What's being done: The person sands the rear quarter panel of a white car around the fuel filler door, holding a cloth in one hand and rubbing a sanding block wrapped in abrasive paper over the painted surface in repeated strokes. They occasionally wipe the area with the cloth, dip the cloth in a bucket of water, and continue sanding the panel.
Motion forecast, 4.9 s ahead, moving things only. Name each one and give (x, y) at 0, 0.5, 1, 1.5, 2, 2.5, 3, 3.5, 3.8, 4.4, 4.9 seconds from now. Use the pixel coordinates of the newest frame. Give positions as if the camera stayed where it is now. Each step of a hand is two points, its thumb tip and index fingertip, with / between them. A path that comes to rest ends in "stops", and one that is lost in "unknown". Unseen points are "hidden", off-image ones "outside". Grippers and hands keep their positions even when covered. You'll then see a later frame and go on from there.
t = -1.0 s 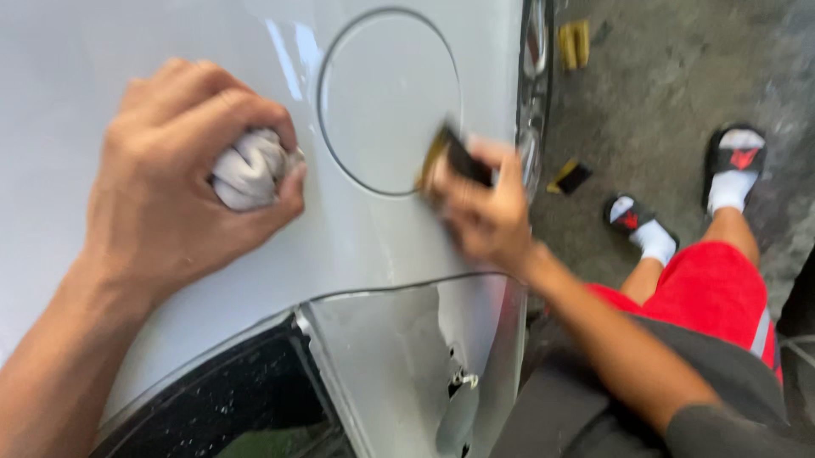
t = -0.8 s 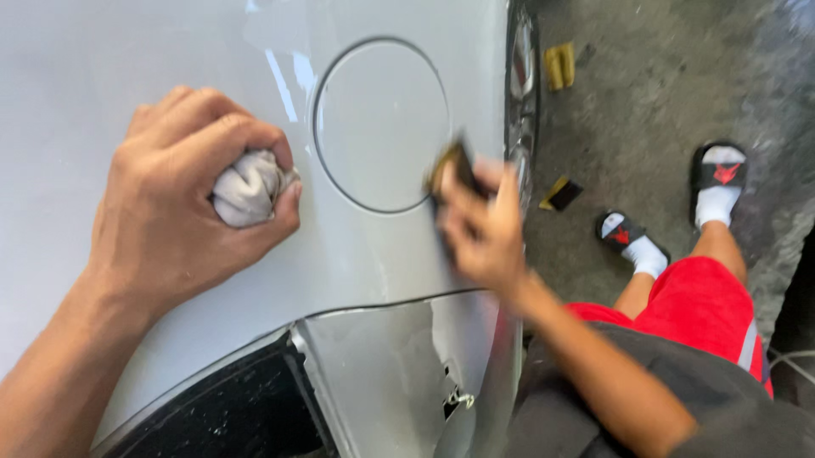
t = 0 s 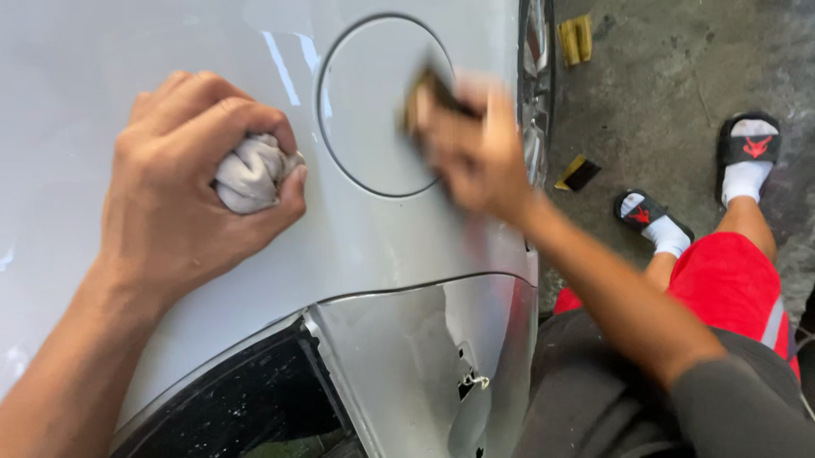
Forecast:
balled-up white cloth: (253, 173) (259, 175) (268, 165) (266, 162) (283, 180) (354, 266) (332, 271) (325, 264) (319, 261) (317, 260) (308, 266)
sanding block wrapped in black and yellow abrasive paper: (430, 102) (397, 15) (400, 164) (395, 153) (421, 276) (406, 99) (416, 246) (420, 139) (443, 225) (470, 271) (464, 112)
left hand: (292, 173)/(280, 144) (296, 170)/(284, 143) (311, 174)/(295, 147) (295, 164)/(279, 144) (300, 185)/(286, 167) (350, 290)/(334, 258) (341, 264)/(328, 242) (341, 259)/(326, 245) (340, 256)/(322, 244) stops
right hand: (431, 142)/(413, 118) (402, 96)/(389, 53) (411, 132)/(396, 84) (417, 214)/(404, 193) (403, 273)/(391, 278) (411, 177)/(399, 147) (396, 234)/(388, 221) (418, 191)/(401, 165) (422, 230)/(405, 215) (442, 197)/(427, 177) (453, 164)/(437, 133)

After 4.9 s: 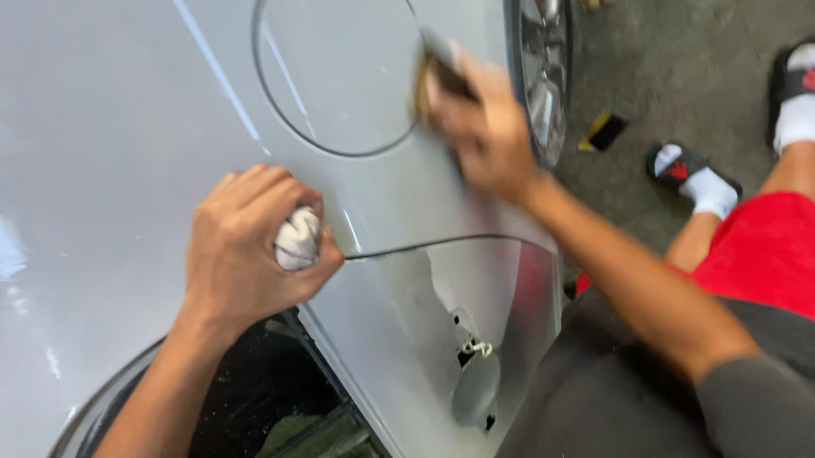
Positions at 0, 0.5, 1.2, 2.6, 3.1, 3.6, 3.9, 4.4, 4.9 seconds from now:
balled-up white cloth: (297, 239) (301, 238) (322, 231) (322, 242) (319, 252) (323, 255) (322, 257) (328, 253) (334, 239)
sanding block wrapped in black and yellow abrasive paper: (439, 79) (452, 166) (360, 47) (347, 81) outside outside outside (439, 93) outside
left hand: (323, 232)/(305, 217) (327, 231)/(309, 216) (338, 231)/(322, 213) (339, 237)/(321, 223) (338, 243)/(320, 227) (342, 250)/(323, 232) (337, 247)/(320, 232) (343, 245)/(327, 230) (348, 230)/(330, 212)
right hand: (436, 132)/(414, 103) (449, 181)/(427, 160) (361, 88)/(341, 64) (347, 94)/(323, 79) (383, 36)/(345, 14) (396, 22)/outside outside (425, 85)/(393, 62) outside

